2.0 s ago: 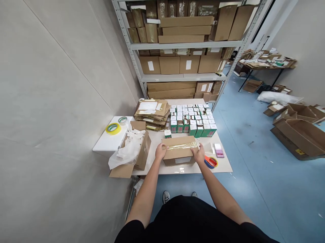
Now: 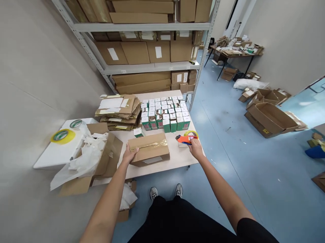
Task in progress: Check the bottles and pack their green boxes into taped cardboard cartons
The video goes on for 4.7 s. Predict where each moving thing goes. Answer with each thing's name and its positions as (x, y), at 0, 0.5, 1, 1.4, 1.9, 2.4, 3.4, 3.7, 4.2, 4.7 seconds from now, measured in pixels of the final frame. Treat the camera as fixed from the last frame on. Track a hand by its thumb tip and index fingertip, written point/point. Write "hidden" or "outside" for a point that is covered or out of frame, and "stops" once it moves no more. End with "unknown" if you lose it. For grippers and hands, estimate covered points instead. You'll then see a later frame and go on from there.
brown cardboard carton: (149, 148) (154, 152) (154, 153) (149, 155) (149, 156) (149, 156) (152, 154) stops
orange and blue tape dispenser: (186, 139) (155, 143) (152, 148) (152, 147) (150, 145) (147, 147) (143, 147) (143, 146) (144, 146) (160, 146)
left hand: (140, 149)/(132, 143) (144, 149)/(137, 141) (144, 149)/(136, 142) (143, 153)/(138, 141) (131, 145)/(134, 144) (129, 142)/(129, 144) (135, 147)/(135, 149) (136, 150)/(134, 147) (138, 156)/(138, 144) (138, 157)/(139, 144)
right hand: (189, 145)/(188, 143) (155, 151)/(159, 149) (151, 154)/(156, 153) (151, 154)/(157, 151) (151, 152)/(156, 150) (150, 151)/(152, 148) (141, 145)/(150, 144) (142, 145)/(149, 143) (142, 146)/(149, 144) (159, 144)/(165, 144)

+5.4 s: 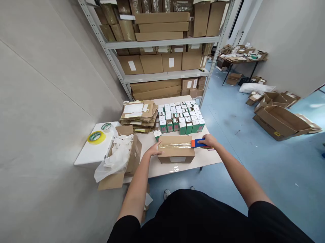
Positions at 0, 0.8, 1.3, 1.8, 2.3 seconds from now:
orange and blue tape dispenser: (199, 143) (215, 143) (211, 147) (204, 149) (207, 160)
right hand: (198, 142)/(204, 143) (210, 144)/(216, 144) (196, 150)/(197, 149) (204, 154)/(203, 154) (205, 158)/(205, 156)

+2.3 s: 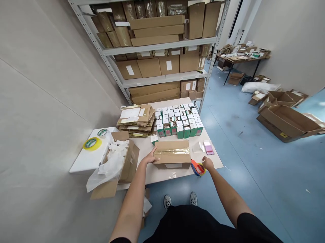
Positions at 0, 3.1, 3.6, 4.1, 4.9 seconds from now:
left hand: (160, 160)/(157, 147) (162, 169)/(159, 164) (164, 163)/(156, 156) (152, 152)/(151, 149) (159, 156)/(157, 153)

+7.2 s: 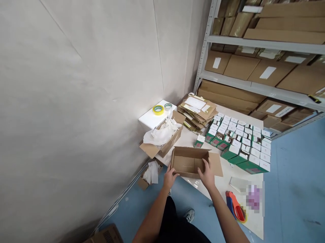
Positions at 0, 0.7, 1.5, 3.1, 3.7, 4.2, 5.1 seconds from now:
brown cardboard carton: (192, 163) (185, 157) (192, 161) (215, 168) (215, 168) (215, 168) (217, 172)
green and white bottle box: (200, 142) hidden hidden (197, 138) (192, 136) (205, 138) (217, 170)
white packing paper piece: hidden (171, 128) (192, 133) (212, 164) (212, 164) (212, 164) hidden
left hand: (178, 174)/(176, 174) (176, 167)/(176, 166) (180, 170)/(180, 168) (195, 137)/(193, 133) (189, 132)/(188, 127) (193, 127)/(195, 125) (203, 175)/(202, 169)
right hand: (200, 168)/(203, 160) (175, 131)/(175, 126) (199, 139)/(196, 136) (203, 131)/(198, 133) (199, 132)/(194, 133) (219, 140)/(219, 138) (241, 185)/(239, 178)

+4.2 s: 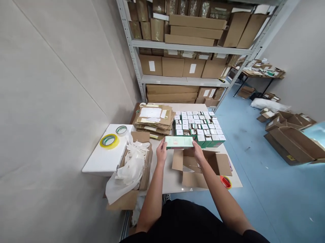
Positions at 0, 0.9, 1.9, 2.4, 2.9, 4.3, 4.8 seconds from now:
brown cardboard carton: (201, 166) (203, 167) (185, 188) (179, 182) (180, 170) (186, 156) (195, 157)
green and white bottle box: (179, 142) (200, 163) (179, 172) stops
white packing paper piece: hidden hidden hidden hidden (140, 148) (168, 136) (192, 153)
left hand: (165, 142)/(165, 138) (195, 178)/(191, 173) (178, 215)/(180, 212) (172, 202)/(173, 202) (179, 192)/(180, 192) (178, 169)/(179, 169) (184, 168)/(185, 168)
right hand: (193, 141)/(190, 138) (223, 167)/(218, 161) (174, 174)/(171, 158) (165, 164)/(164, 160) (152, 152)/(149, 147) (181, 137)/(178, 138) (203, 157)/(200, 155)

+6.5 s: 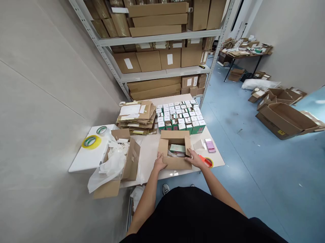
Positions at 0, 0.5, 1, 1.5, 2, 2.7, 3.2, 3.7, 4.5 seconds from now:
brown cardboard carton: (175, 151) (177, 150) (177, 149) (178, 144) (177, 145) (177, 148) stops
orange and blue tape dispenser: (206, 161) (206, 161) (206, 161) (206, 161) (206, 161) (206, 161) (206, 161) (205, 156) (203, 146)
left hand: (167, 165)/(163, 154) (163, 168)/(164, 155) (159, 164)/(164, 155) (163, 154)/(157, 148) (165, 136)/(159, 135) (166, 143)/(160, 141) (164, 146)/(161, 147) stops
right hand: (187, 158)/(188, 149) (195, 167)/(189, 152) (197, 161)/(189, 152) (193, 149)/(196, 149) (192, 151)/(199, 146) (192, 150)/(197, 144) (195, 149)/(198, 142) unknown

